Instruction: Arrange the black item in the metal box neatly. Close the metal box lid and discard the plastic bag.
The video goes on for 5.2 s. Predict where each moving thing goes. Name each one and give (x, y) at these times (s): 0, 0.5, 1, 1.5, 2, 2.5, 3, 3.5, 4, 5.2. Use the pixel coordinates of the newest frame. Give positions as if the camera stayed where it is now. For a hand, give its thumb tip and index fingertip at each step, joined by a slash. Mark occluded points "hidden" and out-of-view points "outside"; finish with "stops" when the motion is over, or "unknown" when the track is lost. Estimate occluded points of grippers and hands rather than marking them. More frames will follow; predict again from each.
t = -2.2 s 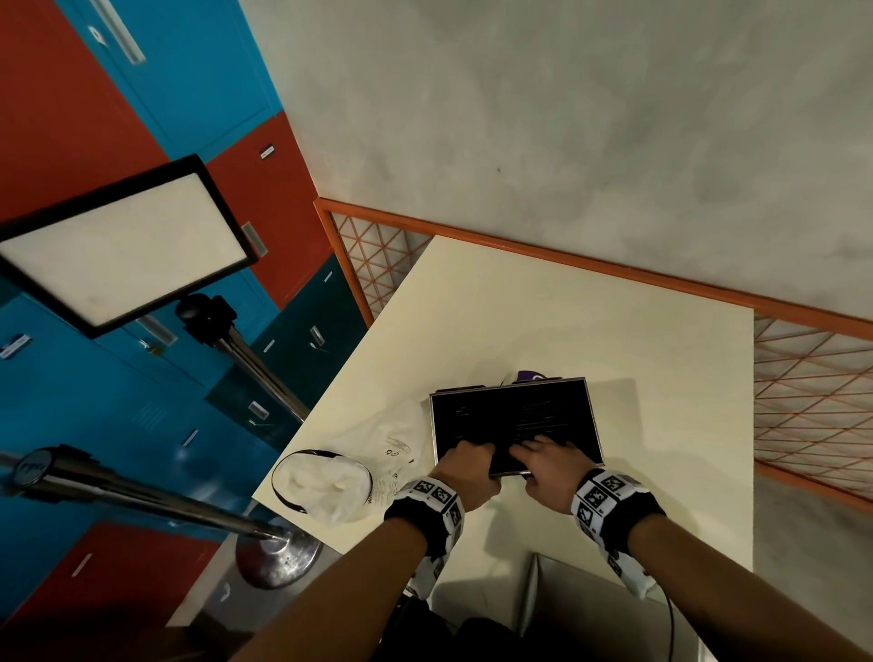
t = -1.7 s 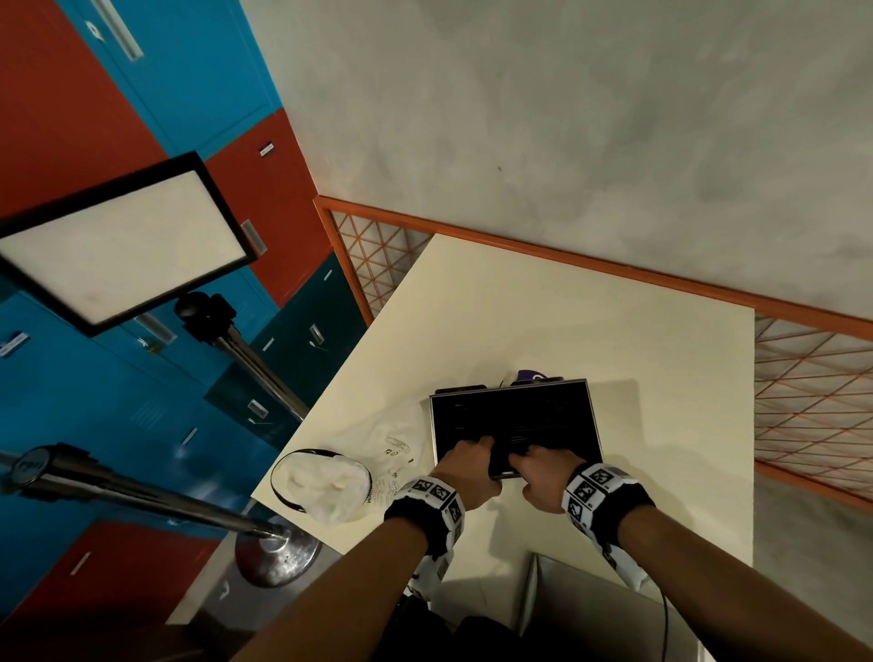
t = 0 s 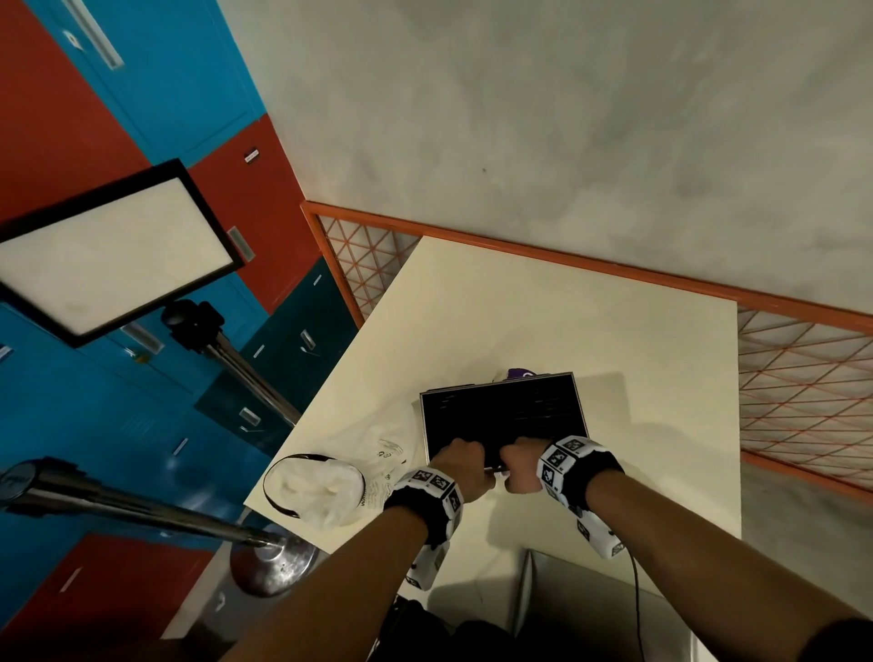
metal box: (503, 423) (505, 422) (500, 409) (500, 413) (500, 413) (498, 413) (502, 397) (490, 389) (496, 406) (500, 409)
bundle of black straws: (502, 416) (504, 414) (499, 399) (494, 392) (498, 393) (497, 400) (500, 386) (488, 379) (493, 396) (496, 400)
left hand: (491, 474)/(477, 460) (490, 476)/(478, 459) (491, 459)/(476, 446) (488, 416)/(484, 390) (483, 417)/(488, 412) (429, 415)/(419, 414) (426, 403)/(423, 390) (425, 401)/(423, 397) (431, 423)/(420, 396) (434, 426)/(423, 403)
right hand: (512, 477)/(513, 472) (503, 479)/(505, 469) (508, 452)/(506, 446) (503, 401)/(498, 383) (500, 420)/(499, 409) (564, 401)/(574, 407) (577, 383)/(585, 385) (568, 370)/(574, 366) (550, 382)/(553, 370) (523, 383)/(549, 363)

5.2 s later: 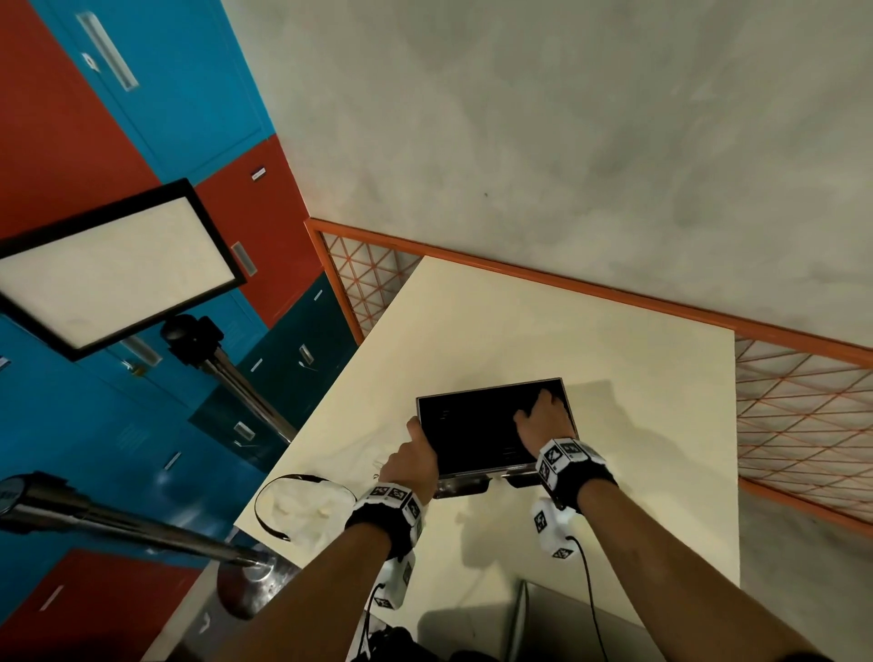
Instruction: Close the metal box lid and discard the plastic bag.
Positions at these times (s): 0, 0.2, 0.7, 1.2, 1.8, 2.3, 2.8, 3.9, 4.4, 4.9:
left hand: (429, 451)/(419, 427) (427, 453)/(418, 428) (426, 456)/(419, 429) (428, 453)/(419, 431) (428, 452)/(420, 431) (429, 454)/(421, 434) (429, 457)/(418, 434) (435, 415)/(424, 416) stops
right hand: (520, 410)/(546, 390) (518, 407)/(544, 394) (519, 404)/(535, 407) (516, 395)/(542, 397) (521, 416)/(542, 423) (519, 415)/(545, 421) (519, 413)/(548, 419) (456, 423)/(461, 411) (452, 436)/(456, 423) (451, 451)/(464, 443)

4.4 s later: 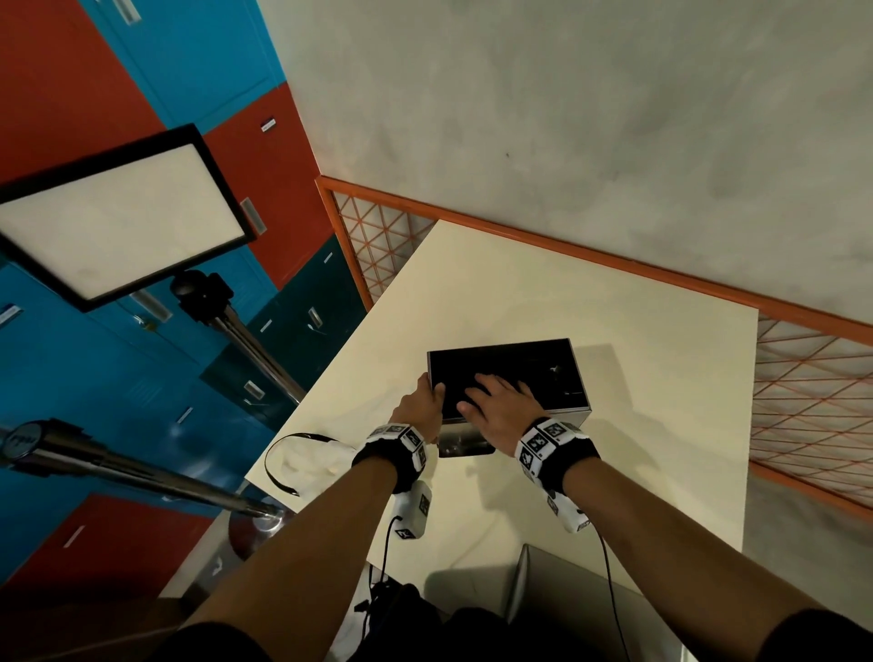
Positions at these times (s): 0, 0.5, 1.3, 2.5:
right hand: (463, 403)/(467, 390) (461, 417)/(474, 410) (557, 364)/(561, 346) (569, 388)/(580, 375)

